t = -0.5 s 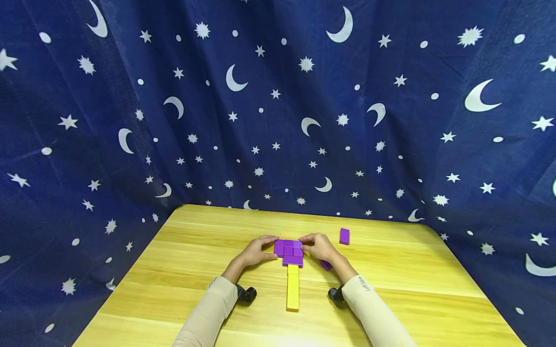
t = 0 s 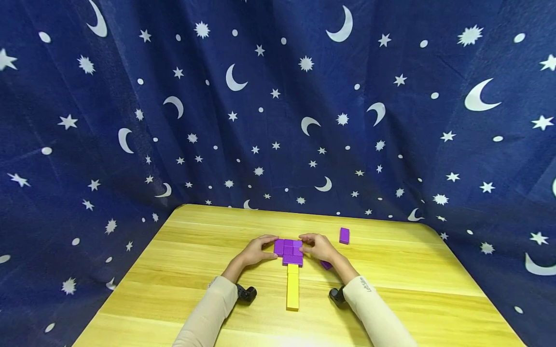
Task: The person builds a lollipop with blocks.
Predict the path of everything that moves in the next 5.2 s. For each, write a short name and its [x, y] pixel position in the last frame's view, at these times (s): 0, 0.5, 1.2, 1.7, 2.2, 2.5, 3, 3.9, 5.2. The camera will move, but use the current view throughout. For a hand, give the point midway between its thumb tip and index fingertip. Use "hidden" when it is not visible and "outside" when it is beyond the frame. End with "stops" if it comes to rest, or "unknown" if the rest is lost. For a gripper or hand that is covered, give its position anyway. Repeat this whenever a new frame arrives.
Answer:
purple rectangular block: [345, 235] [345, 235] [345, 235] [345, 234] [342, 234] [328, 238] [322, 238] [294, 234] [293, 236]
right hand: [306, 246] [305, 246] [343, 231] [353, 240] [351, 239] [343, 240] [334, 239] [304, 236] [304, 238]

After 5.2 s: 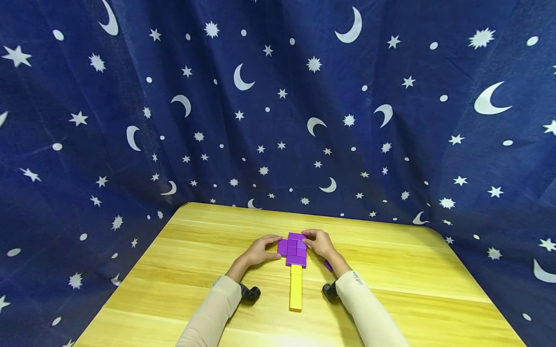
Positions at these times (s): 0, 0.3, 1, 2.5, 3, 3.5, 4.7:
purple rectangular block: [328, 266] [328, 266] [328, 266] [317, 251] [311, 251] stops
right hand: [308, 238] [308, 239] [330, 244] [325, 253] [319, 252] stops

